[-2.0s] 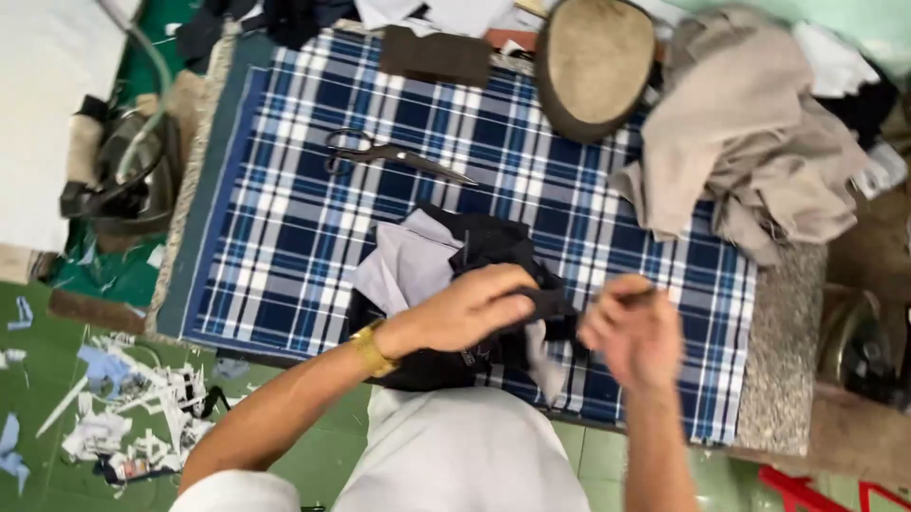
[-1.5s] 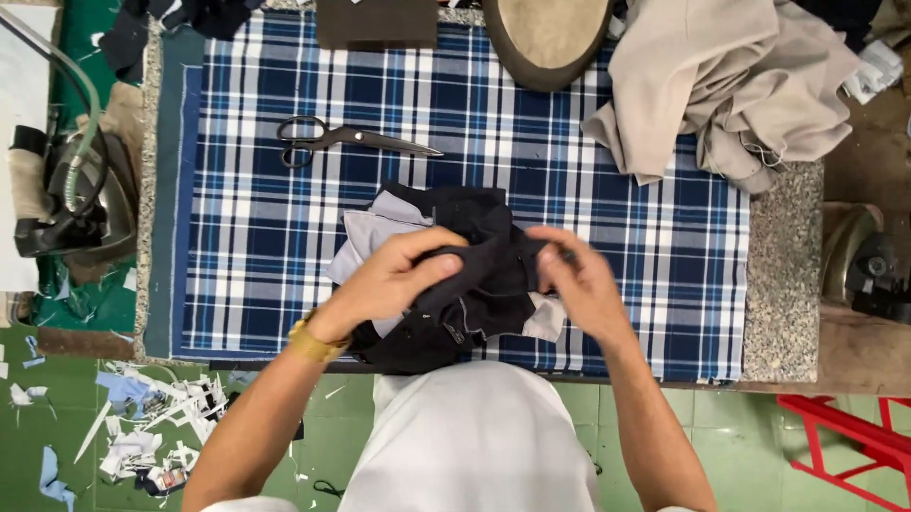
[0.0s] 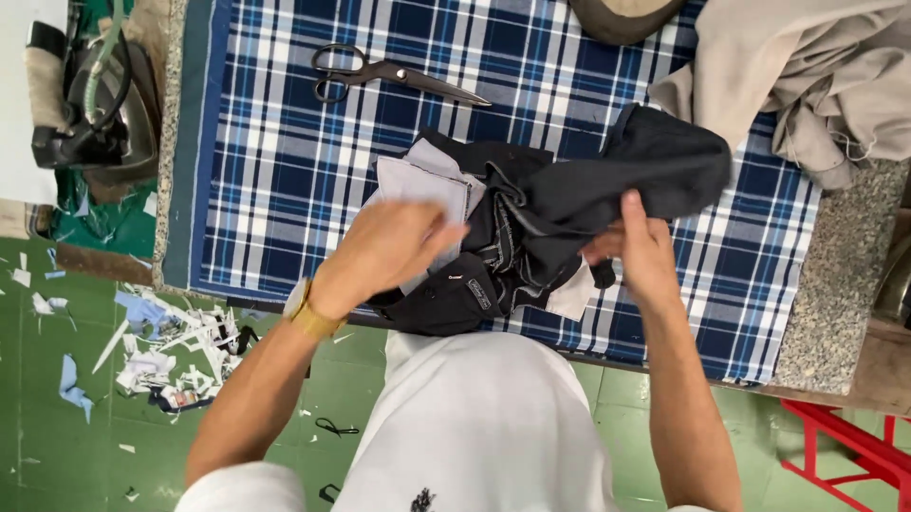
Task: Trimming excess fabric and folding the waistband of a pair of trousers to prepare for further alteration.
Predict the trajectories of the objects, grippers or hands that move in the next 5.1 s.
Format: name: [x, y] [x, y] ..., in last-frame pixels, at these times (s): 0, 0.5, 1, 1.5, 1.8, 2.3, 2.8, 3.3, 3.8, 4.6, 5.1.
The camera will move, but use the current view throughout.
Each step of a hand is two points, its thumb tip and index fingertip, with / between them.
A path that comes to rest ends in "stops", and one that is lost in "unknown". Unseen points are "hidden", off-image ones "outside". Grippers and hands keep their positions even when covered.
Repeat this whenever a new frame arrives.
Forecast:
dark trousers: [520, 228] [499, 232] [494, 231] [502, 229] [514, 237] [533, 260] [533, 259] [514, 243] [495, 258] [528, 306] [546, 300]
dark belt loop strip: hidden hidden hidden hidden [582, 187] [605, 217] [593, 227] [590, 298] [576, 287] [549, 265] [555, 236]
left hand: [464, 236]/[440, 237] [420, 308]/[422, 305] [453, 297]/[457, 281] [515, 309]/[506, 313] [598, 365]/[582, 365] [551, 251]/[566, 224] [580, 231]/[585, 220] [584, 337]/[578, 335] [561, 420]/[562, 448] [538, 270]/[552, 294] [543, 230]/[553, 250]
right hand: [636, 191]/[600, 234] [583, 249]/[562, 251] [510, 291]/[491, 283] [593, 256]/[561, 239] [570, 228]/[555, 223] [603, 248]/[591, 209] [612, 237]/[608, 226] [609, 292]/[591, 271] [592, 395]/[600, 381] [579, 286]/[561, 287] [565, 277]/[560, 275]

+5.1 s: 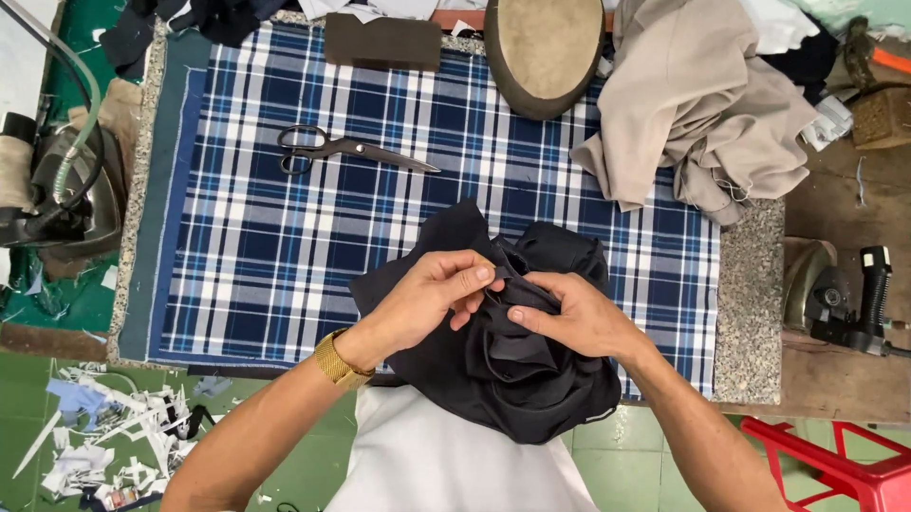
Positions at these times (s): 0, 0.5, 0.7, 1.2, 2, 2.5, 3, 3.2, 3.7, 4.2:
dark trousers: [498, 330] [497, 333] [496, 332] [491, 329] [495, 309] [497, 317] [482, 300] [490, 296] [489, 299] [482, 296]
tailor's scissors: [350, 148] [350, 148] [350, 148] [350, 148] [350, 148] [350, 148] [350, 148] [350, 148] [366, 175] [470, 334]
left hand: [489, 269]/[499, 285] [488, 270]/[495, 288] [498, 275]/[501, 284] [503, 281]/[514, 265] [610, 279]/[570, 210] [531, 258]/[544, 260] [443, 190]/[448, 163] [401, 175]/[414, 153] [417, 165]/[421, 142] [533, 319]/[524, 342]
right hand: [513, 309]/[509, 309] [511, 314]/[508, 309] [508, 311]/[506, 304] [514, 308]/[511, 300] [618, 212]/[642, 203] [569, 259]/[573, 230] [586, 264]/[582, 252] [595, 268]/[590, 258] [596, 271]/[590, 259] [578, 286]/[579, 273]

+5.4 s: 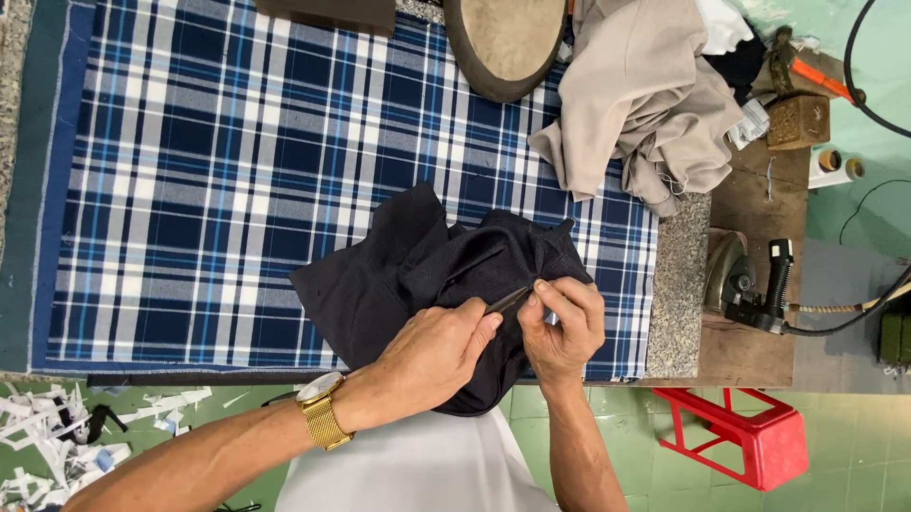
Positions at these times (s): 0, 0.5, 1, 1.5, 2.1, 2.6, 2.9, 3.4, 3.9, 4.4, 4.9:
dark trousers: [448, 292] [442, 291] [438, 295] [439, 307] [446, 309] [454, 306] [456, 306] [457, 312] [455, 312] [450, 310] [446, 310]
tailor's scissors: [427, 341] [418, 343] [409, 332] [432, 322] [416, 308] [420, 306] [367, 297] [316, 289] [306, 289] [303, 289] [298, 290]
left hand: [496, 319]/[470, 345] [486, 311]/[464, 344] [488, 306]/[468, 284] [498, 292]/[485, 303] [481, 275]/[464, 281] [482, 272]/[473, 278] [443, 268]/[431, 275] [461, 294]/[428, 302] [460, 300]/[422, 306] [460, 298]/[421, 307] [456, 293]/[420, 311]
right hand: [535, 291]/[540, 287] [527, 286]/[521, 284] [521, 277]/[518, 267] [509, 284]/[506, 268] [499, 248]/[485, 249] [511, 242]/[492, 248] [519, 250]/[500, 256] [506, 270]/[491, 275] [504, 277]/[490, 282] stops

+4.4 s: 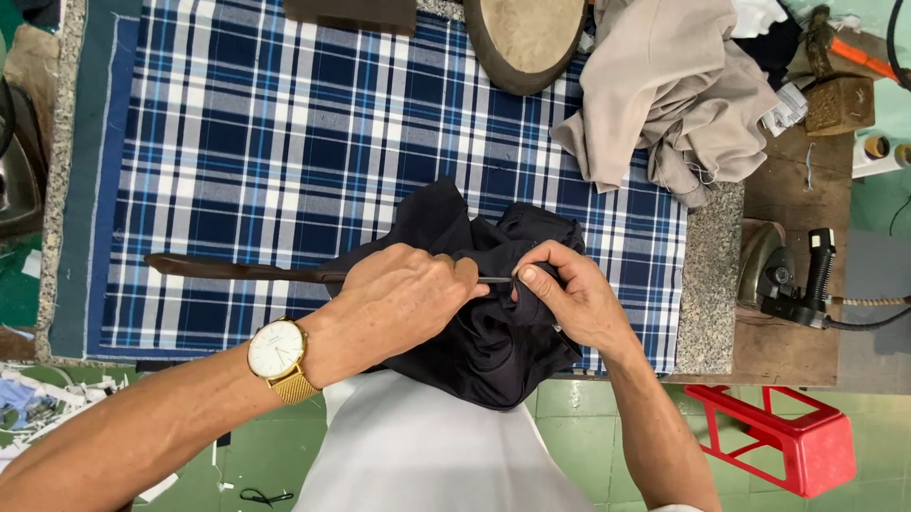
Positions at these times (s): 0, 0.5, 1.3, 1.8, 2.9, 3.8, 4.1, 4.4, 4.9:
tailor's scissors: [327, 276] [324, 277] [323, 283] [312, 276] [426, 297] [420, 296] [424, 293] [427, 292] [388, 296]
left hand: [478, 285]/[440, 295] [474, 280]/[439, 298] [465, 282]/[440, 301] [453, 270]/[422, 276] [486, 267]/[481, 265] [494, 257]/[496, 260] [502, 256]/[496, 274] [504, 260]/[494, 276] [457, 252]/[445, 263]
right hand: [520, 268]/[509, 273] [519, 269]/[508, 274] [516, 275]/[506, 278] [545, 254]/[531, 256] [536, 281]/[539, 239] [507, 282]/[510, 285] [504, 290]/[508, 287] [502, 293]/[506, 285] [514, 274]/[512, 266]

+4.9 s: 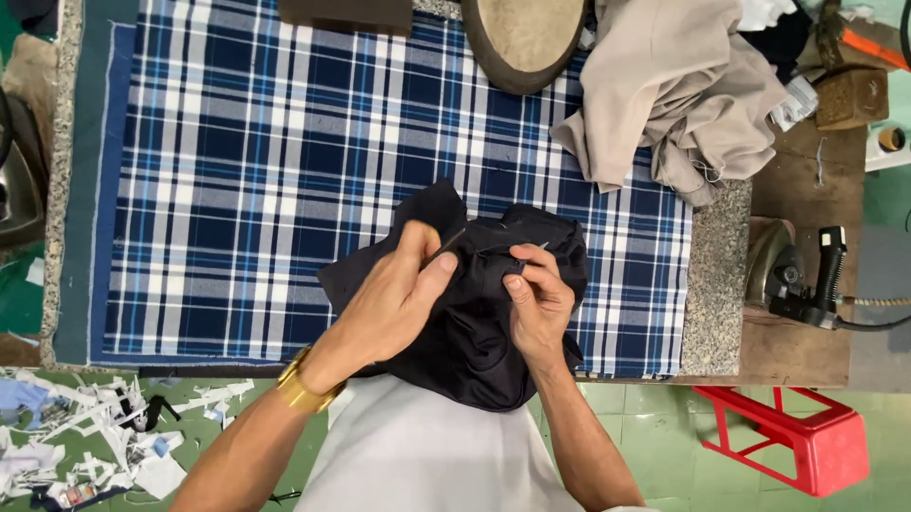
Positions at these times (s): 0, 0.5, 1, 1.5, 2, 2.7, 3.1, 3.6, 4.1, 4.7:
dark trousers: [467, 302] [459, 293] [457, 294] [450, 292] [447, 292] [488, 307] [459, 300] [463, 293] [494, 309] [501, 311]
tailor's scissors: [382, 302] [429, 366] [435, 375] [427, 381] [422, 363] [259, 253] stops
dark belt loop strip: hidden hidden hidden hidden hidden [529, 278] [542, 353] [506, 359] [456, 368] [460, 223]
left hand: [451, 256]/[440, 267] [488, 299]/[490, 339] [489, 296]/[494, 341] [481, 288]/[478, 335] [479, 297]/[472, 335] [446, 229]/[439, 215] [521, 388]/[513, 375] [507, 464]/[491, 475] [484, 370]/[469, 382] [460, 232]/[477, 242]
right hand: [512, 276]/[511, 268] [510, 278]/[506, 268] [507, 281]/[508, 269] [498, 279]/[499, 269] [503, 265]/[501, 258] [559, 284]/[548, 276] [546, 359]/[545, 345] [499, 349]/[508, 349] [580, 370]/[571, 331] [591, 279]/[568, 267]

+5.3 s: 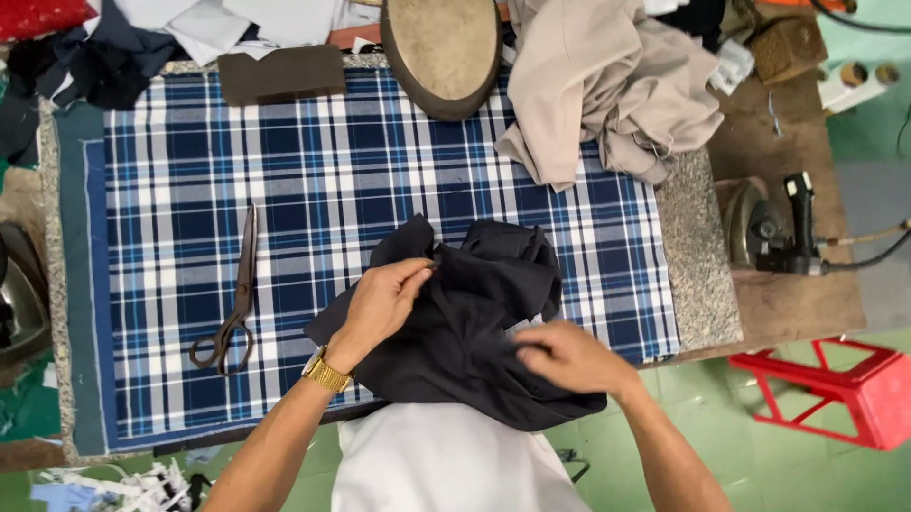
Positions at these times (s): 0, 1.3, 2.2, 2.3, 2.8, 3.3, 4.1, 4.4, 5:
dark trousers: [463, 327] [494, 333] [382, 243] [345, 243] [334, 252] [326, 279] [362, 271] [355, 272] [355, 286]
dark belt loop strip: [431, 266] hidden hidden hidden [528, 272] stops
left hand: [428, 270]/[436, 263] [410, 326]/[415, 319] [339, 189]/[349, 186] [432, 213]/[451, 209] [495, 290]/[489, 270] [369, 334]/[324, 301] [320, 211]/[309, 213] [383, 299]/[371, 281] [419, 395]/[431, 375]
right hand: [524, 350]/[505, 342] [511, 443]/[489, 444] [446, 373]/[455, 383] [435, 370]/[462, 381] [471, 329]/[464, 353] [419, 364]/[407, 344] [483, 269]/[476, 274] [492, 295]/[488, 297] [492, 325]/[483, 320]

